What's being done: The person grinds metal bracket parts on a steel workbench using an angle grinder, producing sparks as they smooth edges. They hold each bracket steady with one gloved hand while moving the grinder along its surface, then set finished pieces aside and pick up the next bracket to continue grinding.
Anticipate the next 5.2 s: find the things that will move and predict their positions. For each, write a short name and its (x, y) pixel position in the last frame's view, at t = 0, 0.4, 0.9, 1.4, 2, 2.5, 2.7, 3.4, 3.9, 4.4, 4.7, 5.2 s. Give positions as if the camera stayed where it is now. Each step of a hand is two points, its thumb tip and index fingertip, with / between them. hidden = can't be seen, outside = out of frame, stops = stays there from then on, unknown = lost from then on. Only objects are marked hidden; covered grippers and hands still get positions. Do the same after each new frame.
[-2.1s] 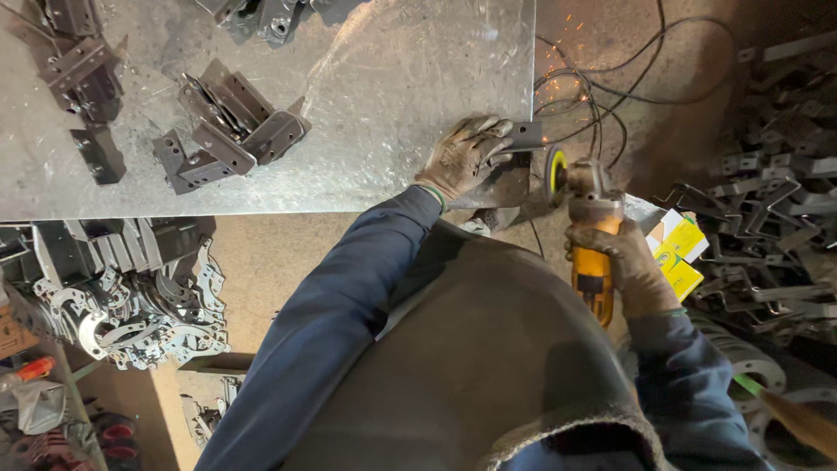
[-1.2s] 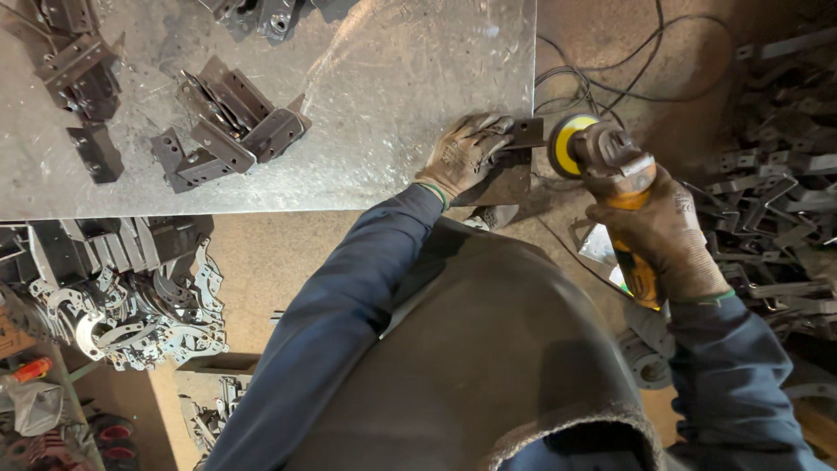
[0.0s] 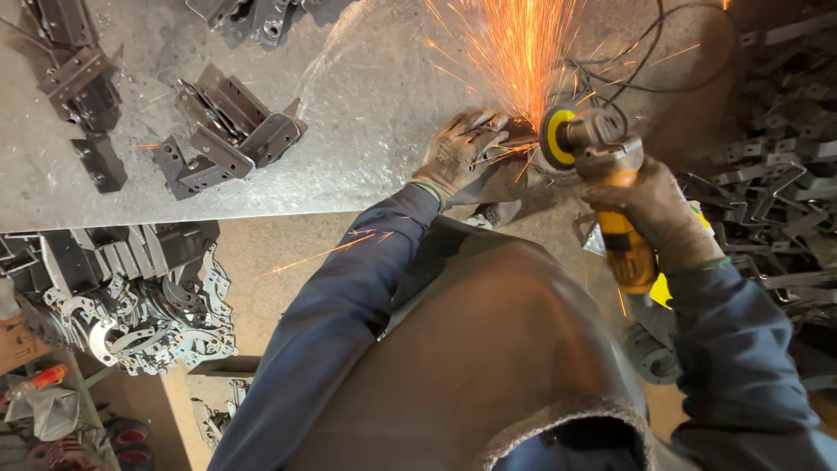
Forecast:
yellow angle grinder: (615, 191) (615, 200) (625, 180) (620, 178) (617, 190) (602, 203) (604, 199) (613, 194) (615, 194) (602, 196) (590, 203) (594, 198)
right hand: (589, 195)/(593, 164) (589, 200)/(590, 172) (588, 191)/(611, 140) (592, 195)/(616, 140) (587, 199)/(597, 162) (586, 193)/(585, 180) (583, 205)/(580, 179) (578, 200)/(599, 158) (582, 196)/(594, 167) (580, 195)/(580, 166) (577, 193)/(570, 178) (581, 190)/(575, 173)

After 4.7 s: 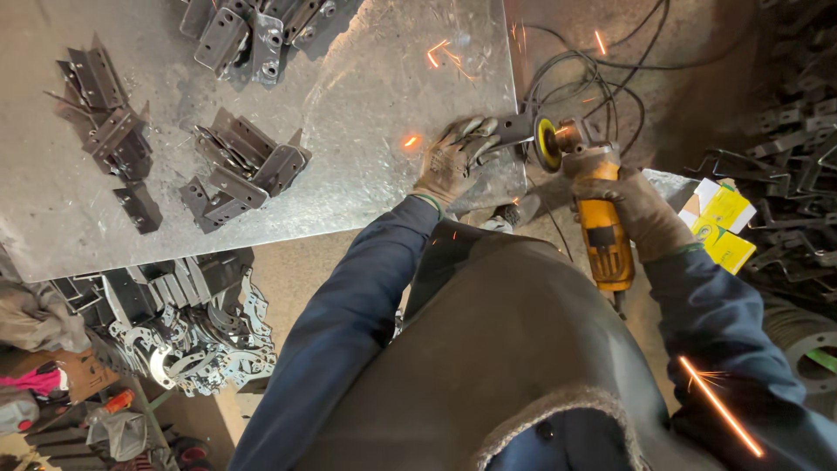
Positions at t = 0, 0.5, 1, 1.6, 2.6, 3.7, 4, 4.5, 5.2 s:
yellow angle grinder: (595, 196) (597, 191) (593, 195) (582, 195) (646, 223) (618, 201) (624, 199) (618, 198) (617, 195)
dark metal bracket with holes: (506, 133) (504, 136) (505, 133) (502, 130) (505, 155) stops
right hand: (579, 187)/(572, 173) (582, 185)/(576, 168) (588, 182)/(575, 175) (573, 184)/(562, 188) (629, 222)/(626, 209) (588, 208)/(596, 170) (593, 208)/(602, 171) (589, 207)/(598, 172) (583, 205)/(586, 165)

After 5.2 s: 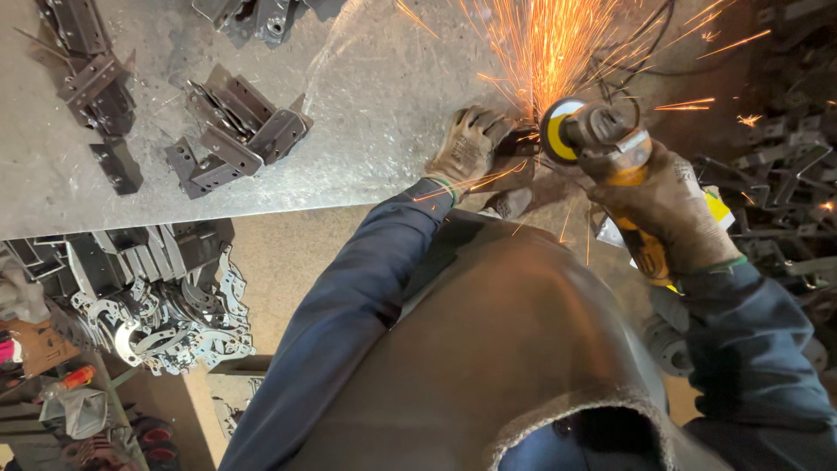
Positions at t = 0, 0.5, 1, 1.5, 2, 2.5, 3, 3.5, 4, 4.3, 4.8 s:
yellow angle grinder: (626, 186) (626, 189) (623, 189) (625, 177) (623, 174) (630, 181) (619, 187) (612, 192) (607, 198) stops
right hand: (591, 193)/(598, 154) (600, 194)/(609, 163) (596, 189)/(602, 164) (594, 188)/(609, 145) (594, 190)/(608, 147) (600, 184)/(605, 155) (597, 185)/(600, 157) (590, 192)/(587, 166) (588, 192)/(583, 165) (588, 194)/(586, 170) (592, 185)/(580, 166)

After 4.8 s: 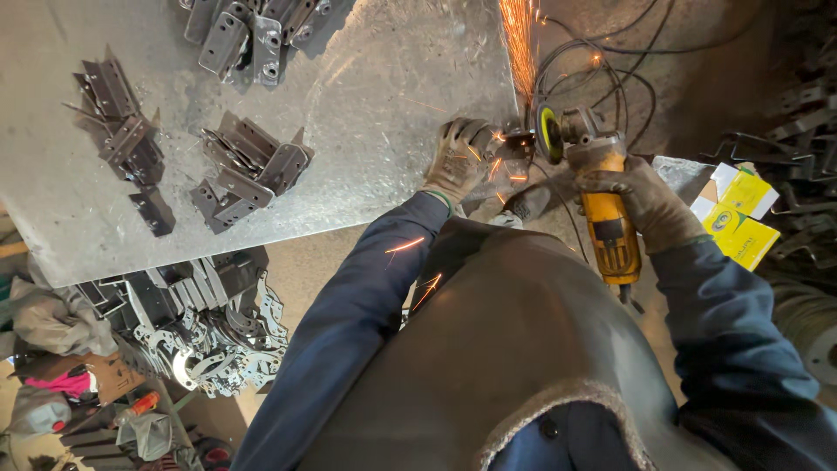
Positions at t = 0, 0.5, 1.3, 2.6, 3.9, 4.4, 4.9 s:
yellow angle grinder: (600, 190) (611, 179) (620, 171) (623, 165) (635, 162) (613, 182) (607, 196)
right hand: (587, 181)/(574, 163) (584, 188)/(581, 163) (589, 181)/(587, 145) (591, 179)/(608, 138) (603, 178)/(617, 138) (587, 183)/(587, 153) (589, 186)/(581, 163)

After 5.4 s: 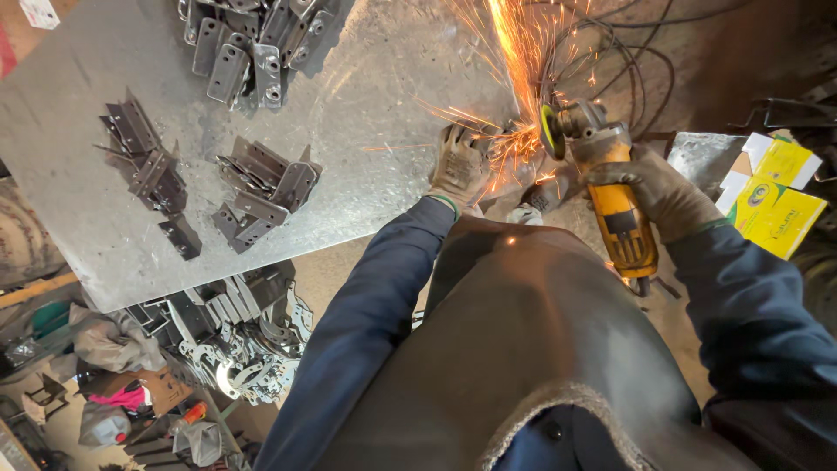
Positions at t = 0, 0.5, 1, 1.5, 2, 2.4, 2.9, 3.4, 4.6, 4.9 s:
yellow angle grinder: (608, 186) (611, 183) (606, 182) (608, 202) (609, 192) (619, 217) (671, 204) (684, 193) (601, 182) (590, 180)
dark metal bracket with holes: (510, 143) (510, 144) (510, 142) (509, 142) (508, 142) (509, 141) (502, 159) (479, 147) (437, 125) (438, 144)
left hand: (485, 155)/(496, 125) (485, 155)/(495, 128) (486, 153)/(494, 128) (486, 155)/(495, 127) (493, 145)/(492, 127) (493, 145)/(495, 127) (479, 160)/(481, 149) (465, 161)/(468, 142) (417, 134)/(437, 136) (428, 160)/(428, 137)
right hand: (600, 176)/(584, 177) (606, 182)/(584, 175) (614, 180)/(591, 173) (612, 194)/(593, 191) (603, 179)/(587, 174) (622, 208)/(599, 202) (654, 195)/(646, 180) (675, 184)/(665, 165) (584, 175)/(585, 152) (572, 179)/(574, 148)

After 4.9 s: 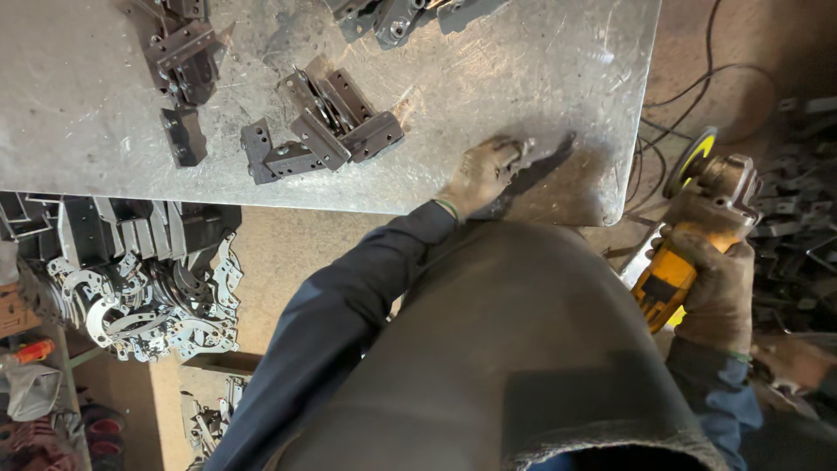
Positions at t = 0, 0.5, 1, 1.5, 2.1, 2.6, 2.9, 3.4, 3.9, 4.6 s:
yellow angle grinder: (696, 241) (677, 231) (667, 228) (634, 228) (616, 217) (594, 206) (639, 187) (666, 199) (682, 227) (659, 226)
dark metal bracket with holes: (536, 154) (542, 153) (540, 152) (538, 155) (535, 149) (523, 153) (537, 148) (542, 152) (553, 165) (550, 163)
left hand: (516, 165)/(532, 144) (504, 169)/(532, 141) (505, 179)/(527, 136) (505, 177)/(524, 135) (504, 178)/(524, 136) (502, 180)/(524, 137) (497, 186)/(523, 136) (516, 168)/(525, 132) (536, 193)/(534, 147) (537, 178)/(527, 142)
right hand: (683, 235)/(686, 208) (665, 229)/(670, 204) (650, 222)/(659, 197) (600, 230)/(622, 189) (582, 231)/(618, 183) (570, 222)/(602, 176) (612, 207)/(655, 150) (631, 199)/(650, 161) (654, 225)/(681, 180) (627, 223)/(651, 183)

